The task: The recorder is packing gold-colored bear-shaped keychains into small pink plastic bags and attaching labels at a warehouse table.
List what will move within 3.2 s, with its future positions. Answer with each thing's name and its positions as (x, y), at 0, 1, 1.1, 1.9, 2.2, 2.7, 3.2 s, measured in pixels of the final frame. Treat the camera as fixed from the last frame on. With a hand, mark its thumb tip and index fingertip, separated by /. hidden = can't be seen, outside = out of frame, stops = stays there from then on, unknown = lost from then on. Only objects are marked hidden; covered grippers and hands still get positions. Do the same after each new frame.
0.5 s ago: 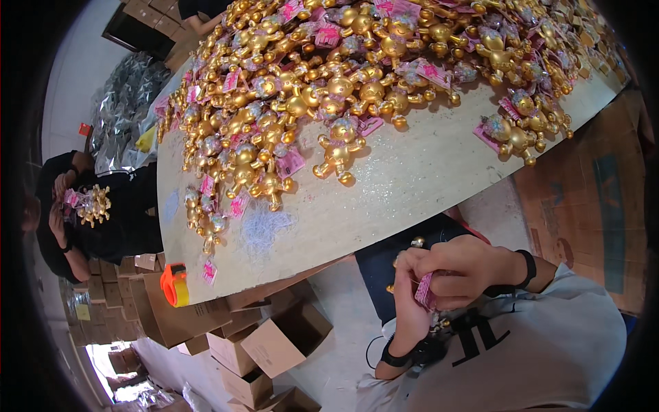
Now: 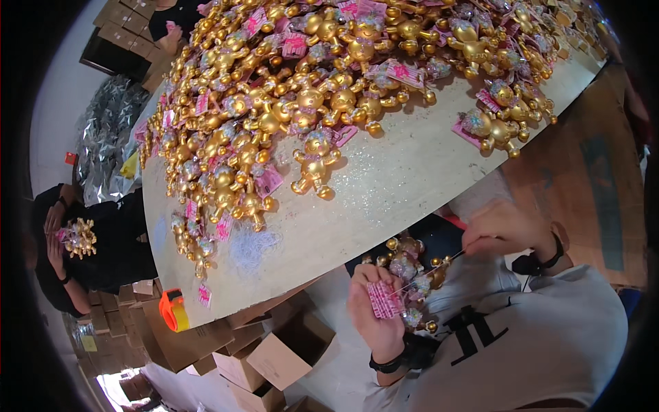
bunch of gold bear keychains with pink tags: (405, 284) (399, 283) (399, 283) (415, 262) (399, 279) (402, 278) (411, 286)
left hand: (353, 283)/(372, 288) (334, 290)/(350, 293) (334, 290)/(350, 293) (426, 307)/(411, 299) (448, 370)/(416, 354) (402, 278)/(415, 268) (375, 304)/(371, 306)
right hand: (470, 248)/(462, 242) (526, 215)/(519, 219) (525, 215)/(520, 218) (437, 311)/(415, 304) (417, 334)/(409, 337) (464, 346)/(461, 346) (451, 350)/(451, 348)

